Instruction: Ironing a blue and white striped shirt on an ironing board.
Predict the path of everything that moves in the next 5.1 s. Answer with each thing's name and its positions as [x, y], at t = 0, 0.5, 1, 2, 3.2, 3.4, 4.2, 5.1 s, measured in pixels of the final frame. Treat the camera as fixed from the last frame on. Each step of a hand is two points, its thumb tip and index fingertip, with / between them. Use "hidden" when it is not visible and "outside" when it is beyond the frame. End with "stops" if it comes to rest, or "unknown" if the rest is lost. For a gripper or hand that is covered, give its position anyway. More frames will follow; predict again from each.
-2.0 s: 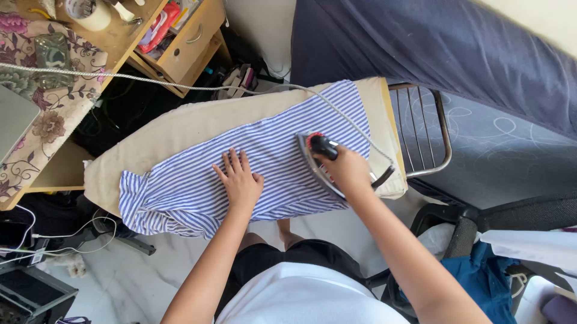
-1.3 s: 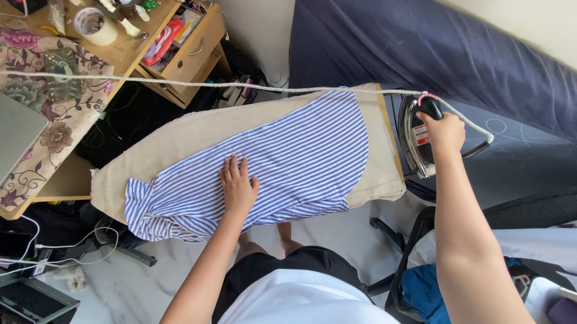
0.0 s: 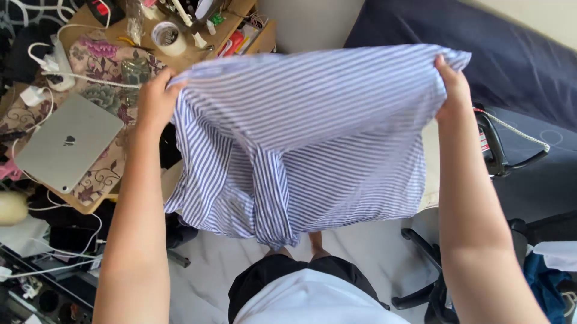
black and silver clothes iron: [487, 144] [487, 144] [487, 144] [487, 144] [487, 144] [487, 144] [487, 144] [458, 137]
blue and white striped shirt: [302, 144] [289, 151] [280, 164] [287, 177] [298, 161] [294, 161] [299, 161] [293, 163]
left hand: [184, 82]/[177, 78] [251, 148]/[234, 165] [238, 128]/[226, 143] [178, 186]/[176, 183] [213, 134]/[206, 137] [206, 130]/[202, 135] [259, 139]/[257, 132] [397, 150]/[400, 137]
right hand: [439, 56]/[431, 56] [387, 114]/[399, 110] [377, 163]/[382, 166] [376, 141]/[376, 143] [381, 110]/[379, 115] [359, 122]/[365, 120] [399, 156]/[405, 157] [474, 113]/[481, 107]

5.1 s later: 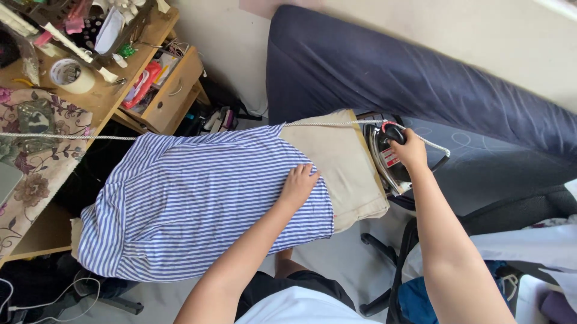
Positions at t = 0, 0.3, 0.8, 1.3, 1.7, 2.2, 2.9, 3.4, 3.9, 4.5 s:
black and silver clothes iron: [395, 157] [400, 158] [332, 172] [288, 179] [268, 174] [238, 172] [189, 208] [199, 186] [197, 222] [185, 199]
blue and white striped shirt: [212, 200] [212, 200] [212, 200] [212, 200] [212, 200] [215, 212] [229, 206] [232, 206] [227, 202] [223, 205]
left hand: [318, 184]/[321, 170] [320, 179]/[324, 174] [227, 177]/[219, 165] [181, 197]/[165, 183] [166, 198]/[150, 186] [124, 187]/[121, 192] [120, 187]/[120, 188] [124, 189]/[123, 189] [123, 189]/[123, 188] [117, 189]/[120, 188]
right hand: [390, 141]/[397, 134] [387, 141]/[398, 142] [305, 168]/[321, 164] [254, 181]/[273, 172] [225, 182]/[244, 173] [190, 170]/[215, 167] [127, 224]/[159, 208] [141, 196]/[172, 188] [140, 248]/[165, 228] [123, 213]/[155, 200]

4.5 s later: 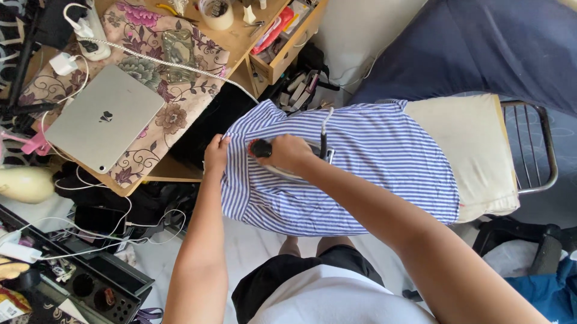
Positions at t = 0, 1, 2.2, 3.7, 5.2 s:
black and silver clothes iron: [288, 158] [303, 183] [367, 168] [400, 176] [430, 190]
left hand: [229, 136]/[226, 135] [219, 162]/[213, 164] [296, 149]/[289, 130] [321, 154]/[315, 133] [349, 174]/[336, 149]
right hand: [258, 160]/[283, 153] [274, 193]/[296, 182] [351, 154]/[364, 160] [388, 153]/[400, 166] [417, 170]/[431, 179]

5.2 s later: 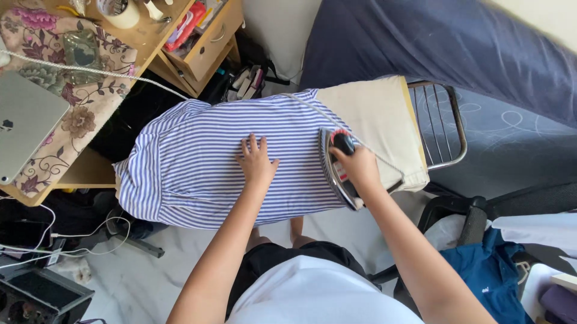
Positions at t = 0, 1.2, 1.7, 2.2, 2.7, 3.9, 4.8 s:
black and silver clothes iron: [347, 168] [361, 189] [239, 184] [278, 182] [301, 133] [340, 134] [349, 130]
left hand: [279, 160]/[264, 137] [266, 154]/[262, 136] [234, 132]/[242, 130] [206, 127]/[213, 125] [260, 159]/[256, 139] [271, 154]/[269, 132] [270, 150]/[269, 131]
right hand: [331, 150]/[349, 158] [345, 179]/[361, 184] [211, 202]/[232, 192] [256, 178]/[275, 176] [288, 105]/[306, 119] [331, 106]/[344, 120] [337, 101]/[353, 116]

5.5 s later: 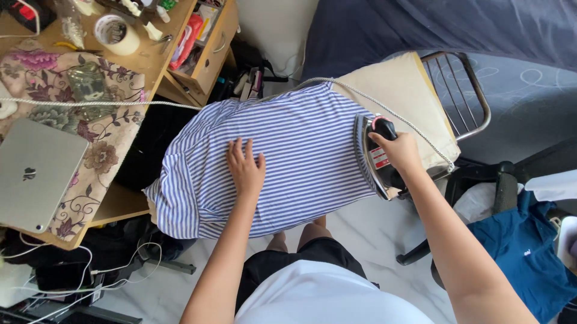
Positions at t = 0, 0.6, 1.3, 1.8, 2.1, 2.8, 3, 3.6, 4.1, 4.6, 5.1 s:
black and silver clothes iron: [385, 157] [236, 165] [268, 170] [241, 171] [277, 199] [228, 206] [263, 201] [246, 198] [270, 199] [246, 200] [281, 188]
left hand: [261, 155]/[251, 139] [171, 190]/[145, 192] [150, 191]/[146, 194] [149, 192]/[146, 194] [145, 192]/[142, 194] [148, 189]/[146, 190] [146, 190]/[144, 191] [172, 188]/[172, 184] [196, 201]/[184, 188] [200, 205]/[188, 188] [195, 203]/[185, 184]
right hand: [370, 137]/[386, 150] [202, 163]/[228, 162] [241, 162]/[264, 159] [206, 179]/[233, 167] [253, 217]/[272, 201] [195, 227]/[218, 210] [237, 221]/[258, 206] [218, 218]/[221, 189] [246, 205]/[244, 178] [215, 214]/[221, 187] [256, 185]/[270, 170]

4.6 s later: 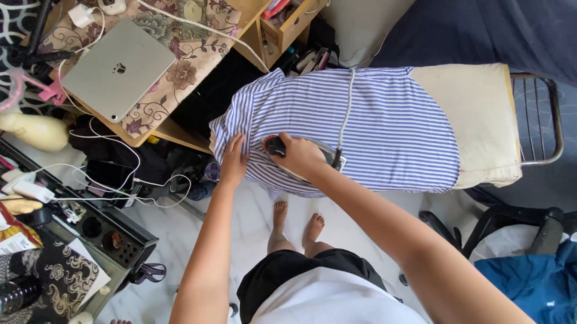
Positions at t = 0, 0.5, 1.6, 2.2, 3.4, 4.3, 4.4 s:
black and silver clothes iron: [301, 157] [339, 155] [448, 148] [529, 127] [534, 126] stops
blue and white striped shirt: [334, 131] [334, 131] [334, 131] [334, 131] [322, 140] [316, 131] [320, 130]
left hand: [248, 154]/[245, 133] [247, 148]/[245, 127] [323, 146]/[323, 122] [304, 140]/[301, 122] [219, 148]/[203, 148] [200, 95]/[210, 101] [196, 106]/[208, 109]
right hand: [273, 158]/[284, 136] [320, 143]/[334, 136] [448, 121]/[461, 124] [528, 102]/[554, 87] [431, 169]/[436, 171] [428, 110]/[418, 116] [418, 141]/[407, 148]

